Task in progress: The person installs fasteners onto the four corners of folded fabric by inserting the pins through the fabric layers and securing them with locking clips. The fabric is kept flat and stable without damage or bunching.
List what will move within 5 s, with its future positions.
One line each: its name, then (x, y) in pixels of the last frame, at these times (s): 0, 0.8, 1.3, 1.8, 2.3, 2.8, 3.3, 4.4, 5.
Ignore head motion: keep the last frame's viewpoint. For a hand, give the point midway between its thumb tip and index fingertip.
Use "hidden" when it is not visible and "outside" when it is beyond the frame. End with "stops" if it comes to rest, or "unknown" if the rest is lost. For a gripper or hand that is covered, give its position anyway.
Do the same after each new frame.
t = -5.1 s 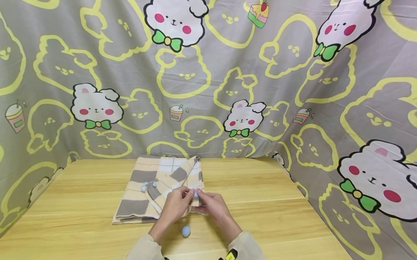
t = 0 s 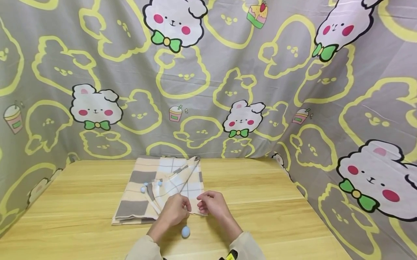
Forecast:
left hand: (187, 215) (184, 215) (185, 212) (183, 201) (183, 201) (194, 198) (193, 202) (191, 200) (191, 199)
right hand: (198, 200) (197, 201) (198, 200) (197, 202) (199, 200) (199, 196) (199, 197) (214, 212) (204, 206)

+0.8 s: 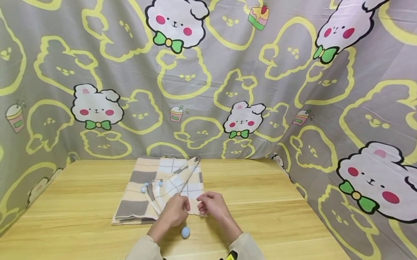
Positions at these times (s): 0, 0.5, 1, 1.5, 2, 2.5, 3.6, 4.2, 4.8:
left hand: (184, 215) (185, 212) (184, 201) (184, 201) (194, 198) (194, 202) (191, 200) stops
right hand: (198, 201) (198, 200) (198, 202) (200, 200) (200, 196) (199, 197) (214, 212) (204, 207) (201, 207)

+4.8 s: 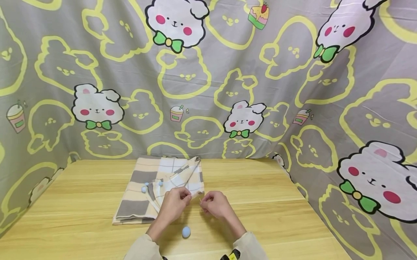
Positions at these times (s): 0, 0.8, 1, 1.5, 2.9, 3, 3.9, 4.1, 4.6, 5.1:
left hand: (190, 199) (192, 200) (192, 200) (193, 201) (194, 206) (194, 206) (194, 202) (192, 200) (191, 223) (188, 233)

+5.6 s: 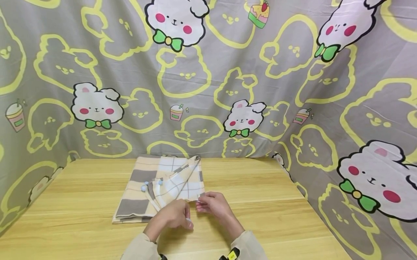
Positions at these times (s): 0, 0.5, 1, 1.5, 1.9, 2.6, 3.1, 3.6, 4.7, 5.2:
round blue fastener: (189, 222) (187, 194) (188, 191) (192, 192) (193, 192) (194, 191) (193, 191) (195, 192) stops
left hand: (189, 226) (191, 197) (190, 193) (192, 192) stops

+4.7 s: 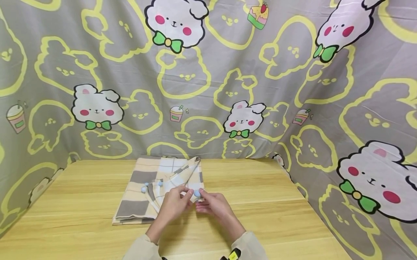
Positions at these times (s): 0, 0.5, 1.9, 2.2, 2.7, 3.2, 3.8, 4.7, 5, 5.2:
round blue fastener: (197, 193) (196, 194) (196, 198) (196, 199) (196, 205) (197, 209) (197, 213) stops
left hand: (193, 194) (194, 195) (195, 196) (195, 197) (198, 208) (198, 210) (162, 182) (149, 184) (151, 186) (154, 192)
right hand: (198, 195) (196, 195) (196, 197) (196, 197) (197, 206) (198, 209) stops

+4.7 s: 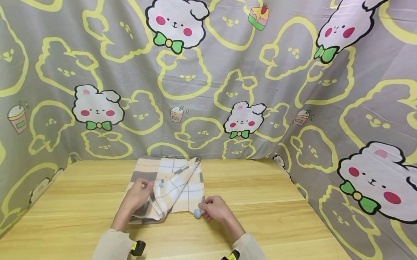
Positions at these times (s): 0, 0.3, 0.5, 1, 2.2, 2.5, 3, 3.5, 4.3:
left hand: (149, 184) (151, 187) (155, 193) (161, 188) (196, 210) (193, 203) (196, 212) (196, 200) (190, 204)
right hand: (200, 209) (200, 209) (200, 209) (200, 209) (206, 209) (204, 201) (204, 206) stops

